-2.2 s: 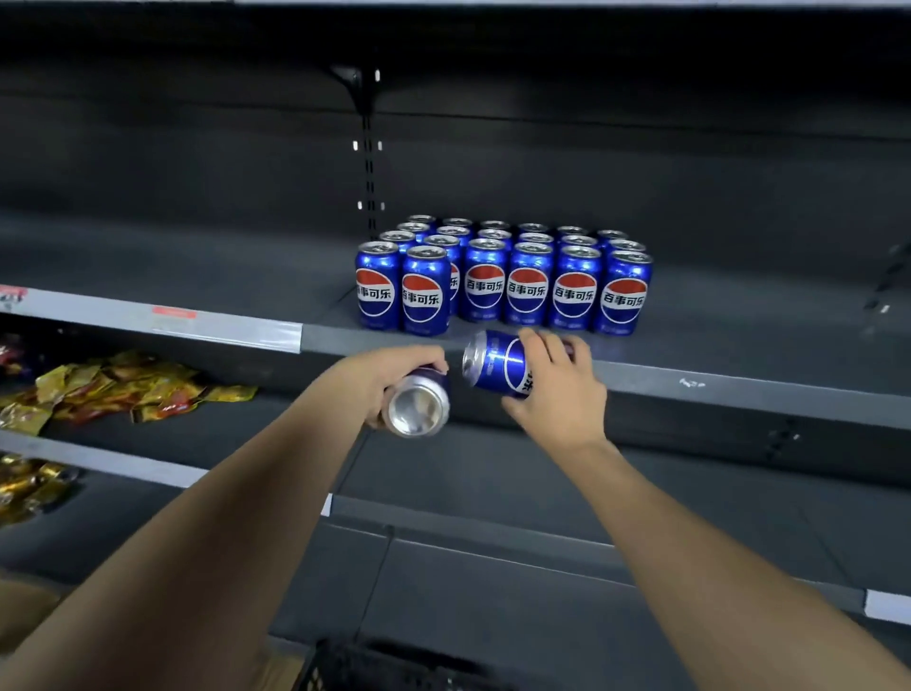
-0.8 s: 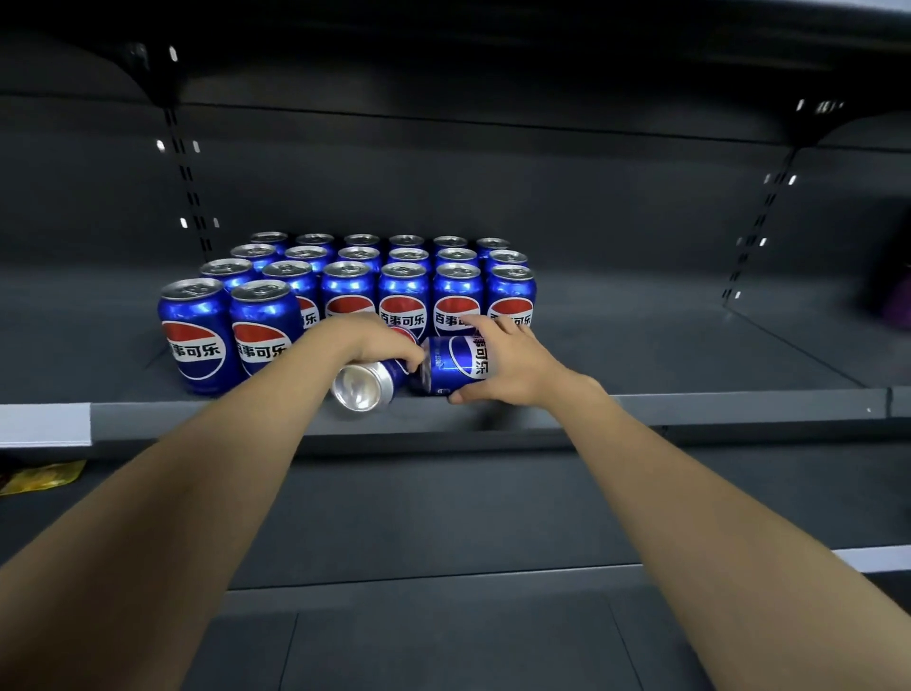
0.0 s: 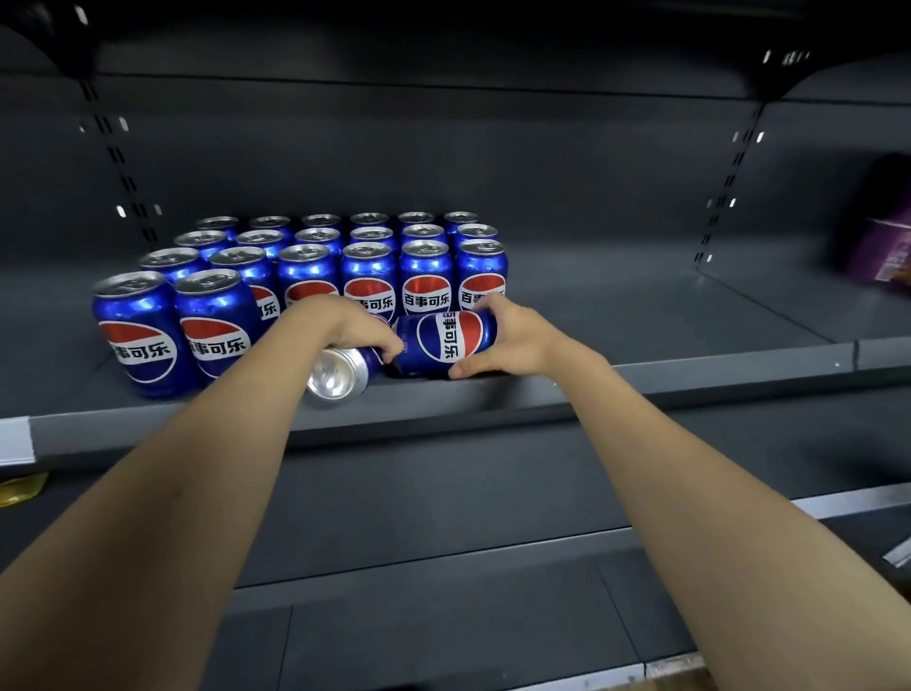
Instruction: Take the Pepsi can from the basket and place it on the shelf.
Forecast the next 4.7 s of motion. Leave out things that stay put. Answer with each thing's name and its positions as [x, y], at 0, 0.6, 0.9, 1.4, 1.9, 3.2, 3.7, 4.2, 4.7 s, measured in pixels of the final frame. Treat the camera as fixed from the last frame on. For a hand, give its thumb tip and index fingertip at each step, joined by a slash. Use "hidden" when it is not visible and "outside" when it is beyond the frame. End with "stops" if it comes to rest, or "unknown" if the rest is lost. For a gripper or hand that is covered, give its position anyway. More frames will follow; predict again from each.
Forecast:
blue Pepsi can: [444, 342] [436, 326] [429, 325] [433, 324] [436, 324] [423, 322] [375, 324] [358, 322] [359, 322]
blue Pepsi can: [346, 363] [349, 364] [347, 363] [358, 359] [353, 299] [353, 330] [314, 335] [298, 332] [298, 332]
left hand: [389, 358]/[366, 347] [390, 359]/[367, 355] [389, 358]/[367, 353] [398, 356]/[364, 334] [388, 299]/[322, 235] [382, 302]/[366, 258] [328, 303]/[326, 258] [305, 303]/[311, 259] [311, 303]/[311, 259]
right hand: [451, 374]/[468, 314] [472, 336]/[408, 290] [463, 331]/[390, 279] [397, 288]/[428, 258] [400, 293]/[421, 262] [399, 335]/[434, 256] [350, 336]/[380, 269] [332, 334]/[364, 267] [334, 335]/[361, 268]

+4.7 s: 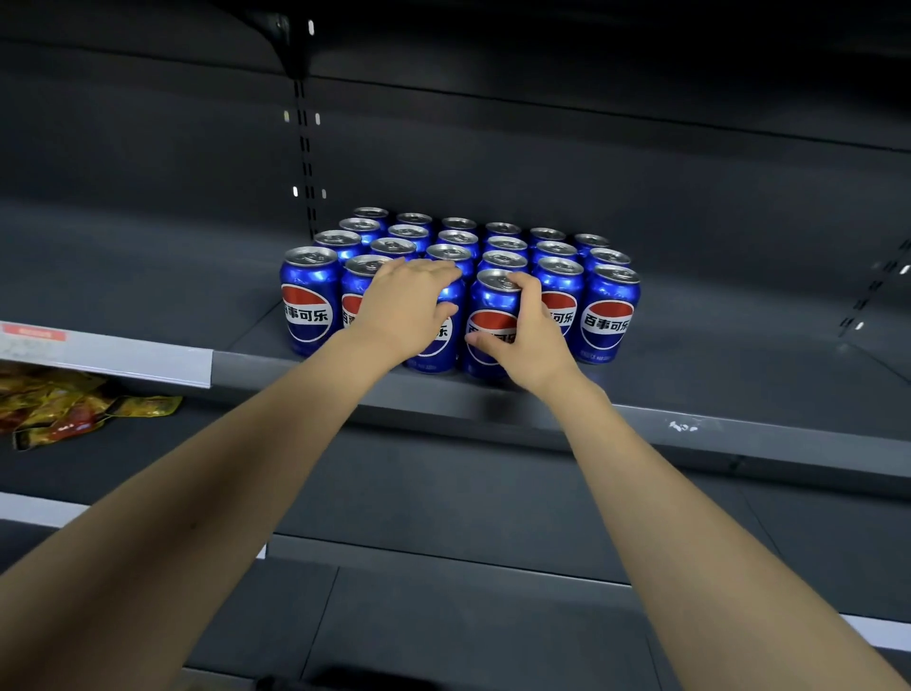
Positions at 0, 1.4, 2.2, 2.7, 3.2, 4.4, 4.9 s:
left hand: [453, 299]/[459, 259] [428, 459]/[427, 419] outside outside outside unknown
right hand: [468, 332]/[502, 275] [449, 474]/[482, 410] outside outside outside outside outside

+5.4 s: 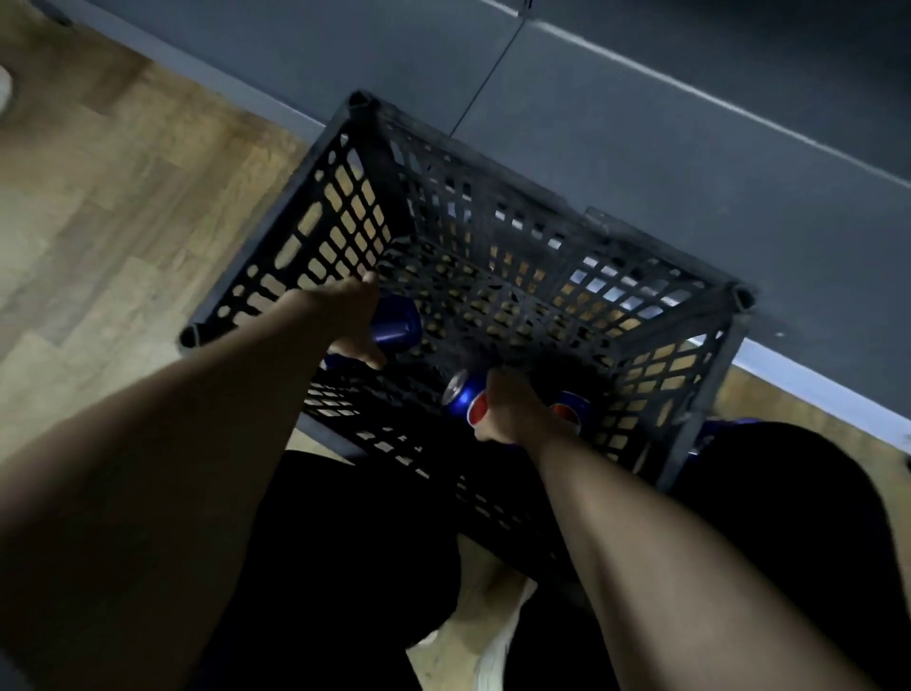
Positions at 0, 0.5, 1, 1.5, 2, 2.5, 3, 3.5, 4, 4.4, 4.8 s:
blue Pepsi can: [481, 402] [707, 220] hidden hidden hidden hidden hidden hidden hidden hidden hidden
left hand: [387, 370]/[373, 313] [227, 135]/outside unknown
right hand: [473, 434]/[494, 376] [688, 350]/[739, 142] unknown

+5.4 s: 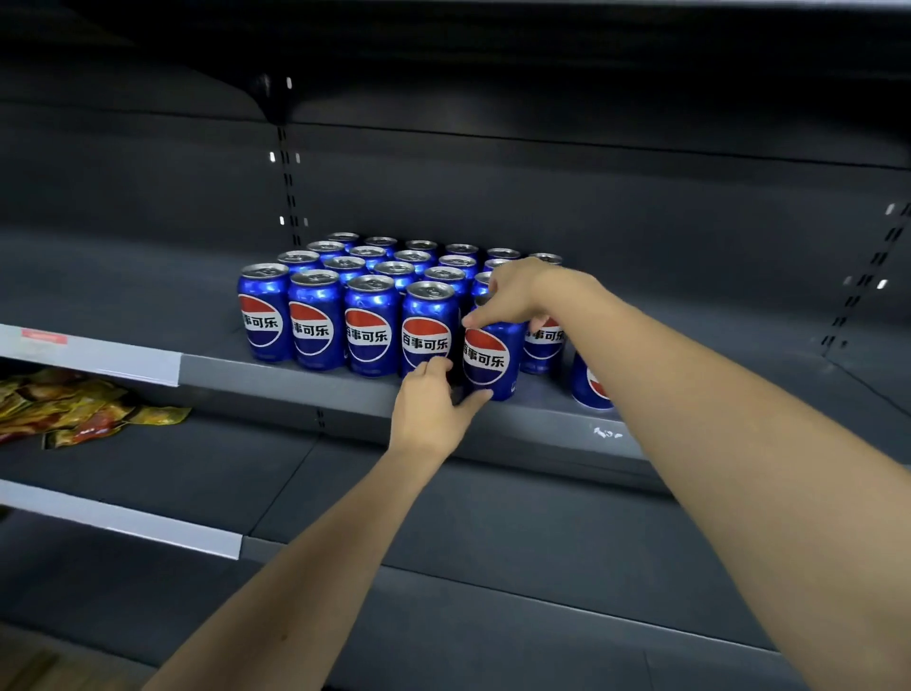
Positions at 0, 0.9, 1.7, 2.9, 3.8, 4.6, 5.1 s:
blue Pepsi can: [598, 368] [598, 368] [598, 368] [596, 356] [563, 352] [539, 346] [538, 350]
left hand: [486, 386]/[447, 357] [466, 374]/[443, 366] [532, 352]/[516, 388] [609, 384]/[566, 322] [569, 394]/[519, 347] [499, 398]/[487, 377] [439, 446]/[432, 422]
right hand: [464, 320]/[498, 303] [464, 317]/[475, 287] [601, 371]/[650, 329] [625, 355]/[586, 308] [560, 396]/[576, 350] [513, 383]/[552, 356] [509, 399]/[592, 366]

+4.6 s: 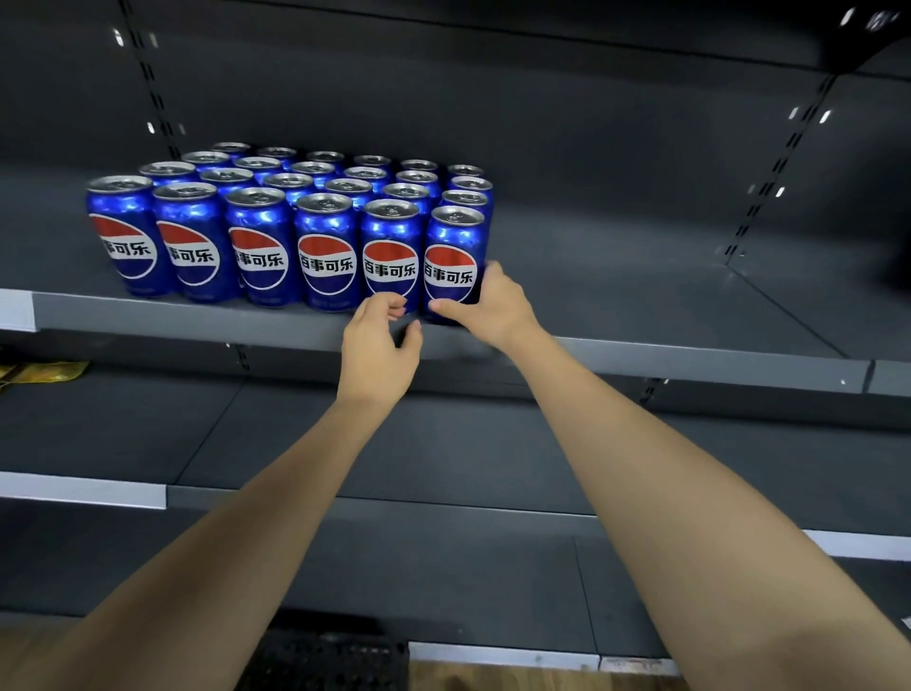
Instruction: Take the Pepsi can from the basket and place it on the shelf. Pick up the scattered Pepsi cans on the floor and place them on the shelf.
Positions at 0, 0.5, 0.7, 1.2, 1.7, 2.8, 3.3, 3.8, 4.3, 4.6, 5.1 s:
blue Pepsi can: hidden outside outside outside outside outside outside [328, 675] [364, 533] [395, 466] [488, 311]
left hand: [413, 320]/[400, 299] [352, 374]/[344, 350] [347, 469]/[344, 448] [285, 679]/[283, 660] outside outside outside [269, 669]/[264, 640] [269, 516]/[264, 487] [313, 460]/[307, 424] [406, 328]/[400, 291]
right hand: [427, 304]/[470, 275] [422, 320]/[506, 280] [401, 437]/[464, 398] outside/[372, 638] outside outside outside outside/[335, 678] [313, 560]/[359, 528] [329, 481]/[386, 448] [430, 324]/[503, 277]

